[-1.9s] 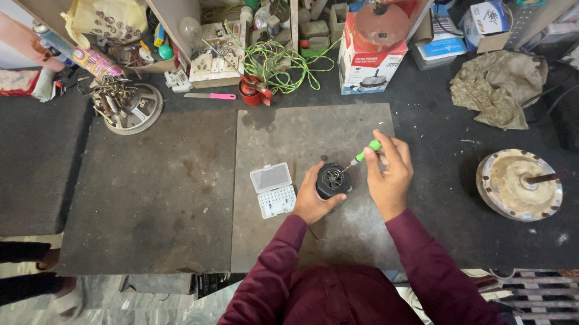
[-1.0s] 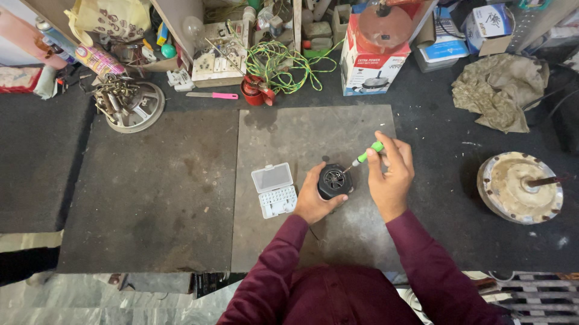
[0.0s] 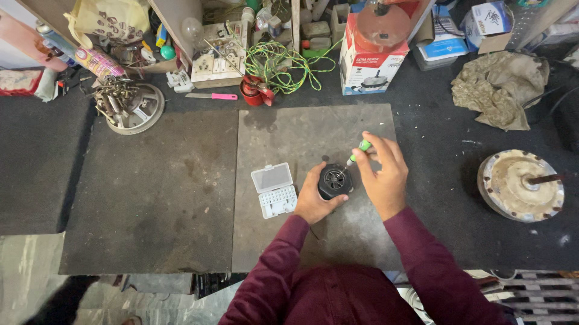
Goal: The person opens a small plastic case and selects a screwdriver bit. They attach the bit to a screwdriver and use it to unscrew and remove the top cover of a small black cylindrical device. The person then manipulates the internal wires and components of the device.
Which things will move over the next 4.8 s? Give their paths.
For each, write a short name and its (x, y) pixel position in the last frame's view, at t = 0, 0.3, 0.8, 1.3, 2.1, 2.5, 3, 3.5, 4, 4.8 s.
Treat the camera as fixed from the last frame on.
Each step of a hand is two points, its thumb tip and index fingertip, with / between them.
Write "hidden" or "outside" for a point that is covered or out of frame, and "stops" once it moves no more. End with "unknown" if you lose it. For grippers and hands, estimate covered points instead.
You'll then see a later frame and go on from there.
green-handled screwdriver: (357, 153) (356, 155) (358, 154) (360, 154) (359, 156) (355, 155) (356, 156) (360, 155) (356, 155) (366, 163)
right hand: (357, 151)/(364, 135) (357, 152)/(359, 134) (357, 153)/(364, 136) (357, 153)/(364, 130) (360, 150)/(363, 133) (348, 157)/(353, 135) (348, 157)/(353, 137) (353, 158)/(361, 132) (343, 159)/(353, 132) (359, 163)/(357, 145)

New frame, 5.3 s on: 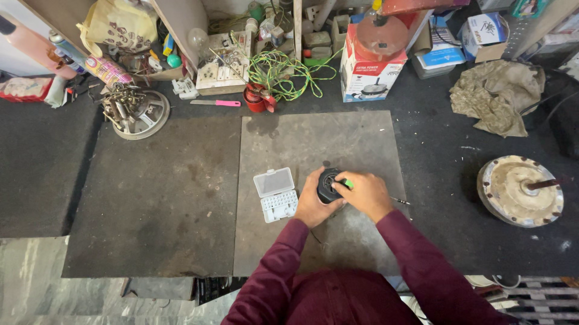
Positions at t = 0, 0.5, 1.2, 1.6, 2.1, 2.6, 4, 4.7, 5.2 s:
green-handled screwdriver: (351, 185) (353, 183) (373, 189) (380, 190) (351, 192) (349, 190) (388, 164) (413, 160) (420, 168)
black cylindrical cover with cord: (329, 184) (329, 184) (341, 182) (358, 182) (347, 184) (341, 188) (374, 153) (388, 154) (395, 161)
left hand: (345, 203)/(321, 167) (344, 203)/(321, 167) (347, 204)/(324, 168) (355, 204)/(335, 168) (340, 207)/(321, 170) (338, 213)/(319, 176) (331, 217)/(313, 180) (331, 220)/(317, 182) (332, 220)/(318, 181)
right hand: (334, 185)/(337, 179) (338, 179)/(339, 173) (363, 187)/(366, 180) (370, 186)/(374, 175) (330, 206)/(338, 173) (329, 203)/(336, 170) (357, 166)/(379, 138) (387, 148)/(409, 139) (401, 151)/(417, 153)

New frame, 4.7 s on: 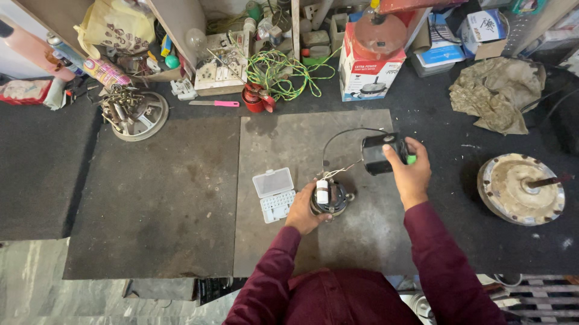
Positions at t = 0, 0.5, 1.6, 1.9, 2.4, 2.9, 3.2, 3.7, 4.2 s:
green-handled screwdriver: (412, 160) (419, 168) (353, 179) (342, 182) (341, 182) (344, 180) (346, 178) (349, 182) (350, 186)
black cylindrical cover with cord: (384, 153) (392, 160) (349, 150) stops
left hand: (330, 220)/(316, 182) (331, 219)/(317, 181) (330, 201)/(332, 174) (331, 182)/(328, 167) (320, 184)/(319, 175) (322, 180)/(322, 174) (325, 177)/(325, 175) stops
right hand: (386, 148)/(407, 139) (399, 151)/(416, 153) (347, 174)/(343, 165) (332, 178)/(331, 166) (330, 180)/(325, 172) (330, 176)/(330, 172) (333, 172)/(333, 167) (335, 174)/(336, 170) (336, 179)/(337, 174)

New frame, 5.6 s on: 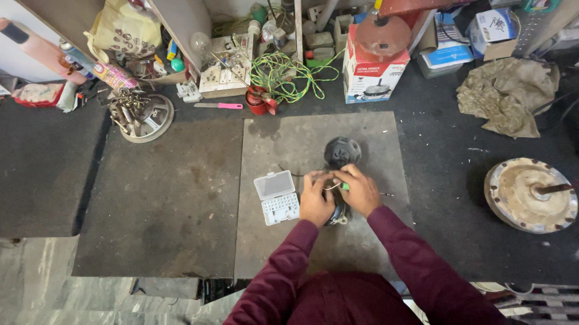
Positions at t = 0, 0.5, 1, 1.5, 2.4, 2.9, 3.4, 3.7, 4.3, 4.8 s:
green-handled screwdriver: (346, 187) (351, 187) (355, 183) (349, 180) (346, 175) (344, 172) (351, 167) (369, 162) (395, 169) (347, 198)
black cylindrical cover with cord: (343, 153) (343, 153) (343, 153) (343, 153) (343, 153) (343, 153) (343, 153) (342, 159) (379, 149) (393, 143)
left hand: (327, 190)/(330, 177) (330, 183)/(327, 179) (329, 181)/(327, 178) (333, 185)/(333, 182) (333, 182)/(332, 180) (332, 180)/(332, 178) (332, 187)/(334, 183) (329, 186)/(329, 180) (328, 176)/(326, 173) (312, 167)/(316, 164)
right hand: (338, 184)/(333, 172) (339, 183)/(338, 178) (341, 177)/(340, 172) (339, 173)/(340, 169) (337, 169)/(339, 165) (336, 165)/(339, 162) (345, 164)/(348, 161) (358, 154)/(361, 146) (386, 164)/(389, 163) (330, 199)/(333, 182)

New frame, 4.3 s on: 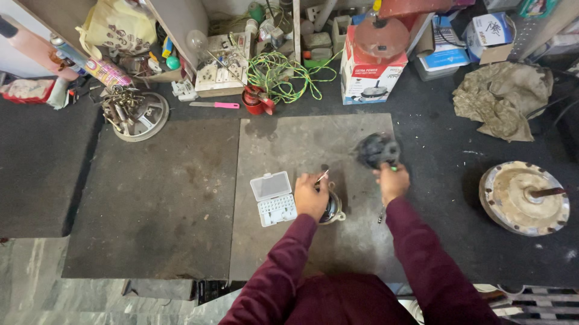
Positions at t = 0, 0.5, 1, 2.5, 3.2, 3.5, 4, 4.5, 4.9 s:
green-handled screwdriver: (393, 171) (345, 200) (362, 194) (358, 193) (356, 192) (355, 190) (349, 190) (354, 187) (356, 185)
black cylindrical cover with cord: (377, 151) (391, 146) stops
left hand: (325, 178)/(324, 174) (310, 168)/(314, 165) (321, 184)/(320, 172) (331, 184)/(322, 171) (332, 193)/(325, 170) (326, 192)/(326, 171) (318, 188)/(319, 171) (339, 197)/(326, 179) (333, 197)/(320, 180)
right hand: (384, 166)/(387, 165) (327, 200)/(331, 183) (345, 189)/(344, 182) (338, 190)/(343, 182) (337, 190)/(340, 173) (337, 193)/(339, 175) (333, 190)/(334, 173) (340, 183)/(340, 173) (340, 183)/(339, 173)

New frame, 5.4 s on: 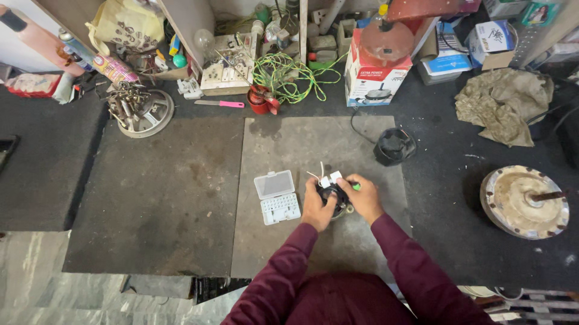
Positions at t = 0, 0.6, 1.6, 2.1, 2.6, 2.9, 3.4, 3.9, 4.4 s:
green-handled screwdriver: (356, 187) (351, 193) (359, 196) stops
right hand: (341, 182)/(346, 182) (338, 188)/(339, 182) (342, 197)/(344, 188) (345, 193)/(347, 188) (345, 196)/(347, 190) (344, 195)/(346, 187) (344, 194)/(343, 188) (346, 190)/(345, 186) (350, 187)/(350, 187)

